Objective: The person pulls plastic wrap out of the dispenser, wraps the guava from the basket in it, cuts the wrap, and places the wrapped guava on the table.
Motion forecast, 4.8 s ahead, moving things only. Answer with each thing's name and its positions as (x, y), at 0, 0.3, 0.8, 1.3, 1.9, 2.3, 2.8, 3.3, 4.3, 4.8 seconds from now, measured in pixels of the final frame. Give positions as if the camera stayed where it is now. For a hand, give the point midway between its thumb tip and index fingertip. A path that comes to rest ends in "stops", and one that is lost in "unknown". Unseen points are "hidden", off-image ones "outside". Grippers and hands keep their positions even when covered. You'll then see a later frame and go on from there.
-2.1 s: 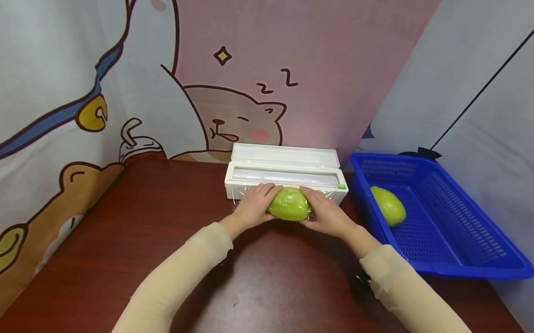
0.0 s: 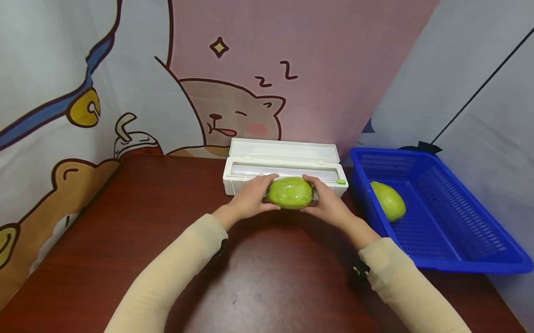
green guava: (290, 192) (290, 192) (289, 193) (289, 196) (290, 197) (289, 198) (289, 200) stops
clear plastic wrap sheet: (290, 191) (290, 191) (289, 193) (290, 195) (290, 196) (290, 197) (289, 199) stops
right hand: (308, 194) (309, 195) (308, 197) (307, 199) (308, 199) (308, 200) (305, 202) (304, 204) (303, 206) (306, 203)

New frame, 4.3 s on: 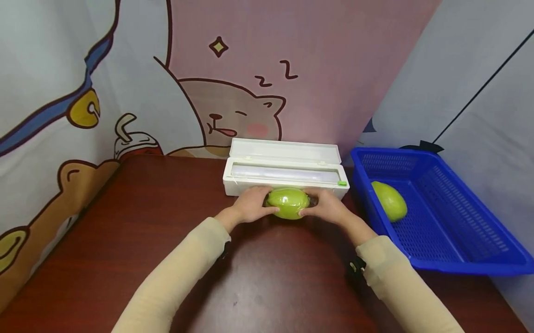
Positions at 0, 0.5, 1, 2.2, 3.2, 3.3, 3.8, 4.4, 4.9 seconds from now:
right hand: (303, 206) (306, 203) (335, 183) (305, 204) stops

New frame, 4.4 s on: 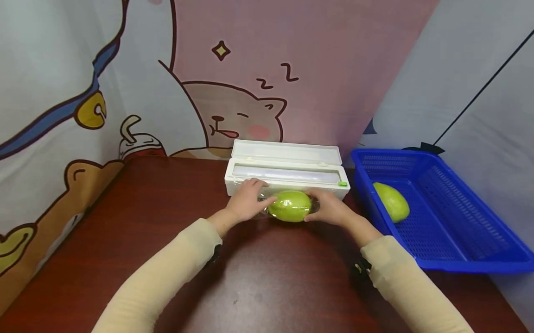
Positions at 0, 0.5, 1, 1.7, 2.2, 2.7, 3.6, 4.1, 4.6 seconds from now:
left hand: (279, 193) (289, 197) (289, 200) (287, 202) (287, 204) (287, 210) (288, 206) (287, 204) (287, 201)

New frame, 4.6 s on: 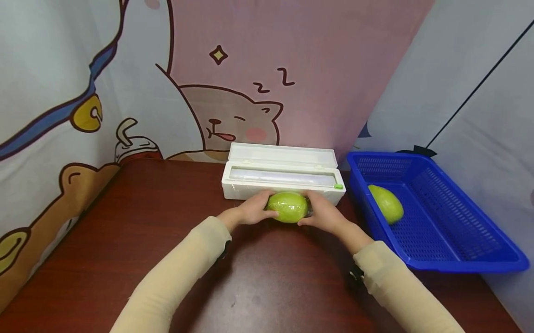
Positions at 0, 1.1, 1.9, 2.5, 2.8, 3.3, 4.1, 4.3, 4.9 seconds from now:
left hand: (284, 203) (285, 205) (283, 205) (282, 203) (282, 203) (274, 204) (275, 193) (297, 182) (330, 181)

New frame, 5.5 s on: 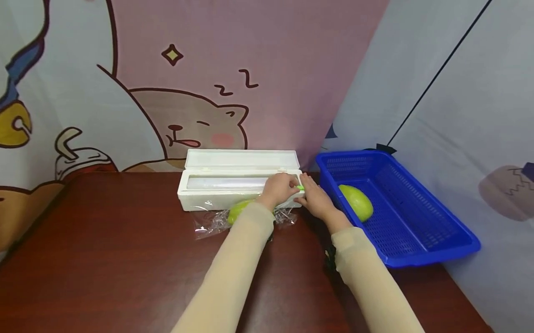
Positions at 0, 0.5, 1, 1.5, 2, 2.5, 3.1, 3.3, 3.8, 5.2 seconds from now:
small green cutter slider: (300, 188) (300, 186) (290, 188) (286, 188) (278, 189) (265, 189) (252, 190) (251, 190) (250, 190) (214, 191)
left hand: (305, 188) (303, 188) (293, 188) (289, 189) (282, 190) (269, 190) (256, 190) (256, 191) (254, 191) (219, 191)

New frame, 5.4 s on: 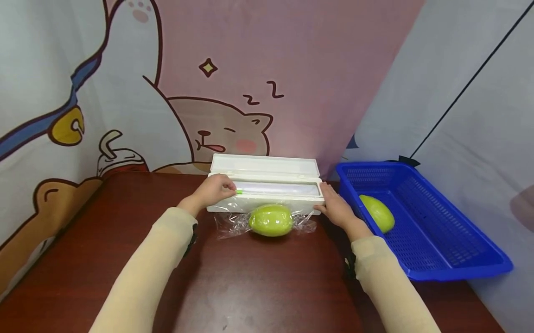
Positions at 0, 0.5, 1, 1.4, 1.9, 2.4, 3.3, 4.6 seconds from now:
clear plastic wrap sheet: (268, 218) (268, 218) (268, 218) (268, 218) (268, 218) (268, 218) (272, 222) (289, 221)
small green cutter slider: (239, 192) (238, 191) (236, 191) (218, 190) (210, 191) stops
left hand: (241, 193) (240, 193) (237, 193) (221, 192) (212, 191) (215, 192) (266, 210) (276, 210)
right hand: (325, 195) (325, 194) (324, 194) (324, 194) (323, 194) (324, 194) (320, 210) (301, 214)

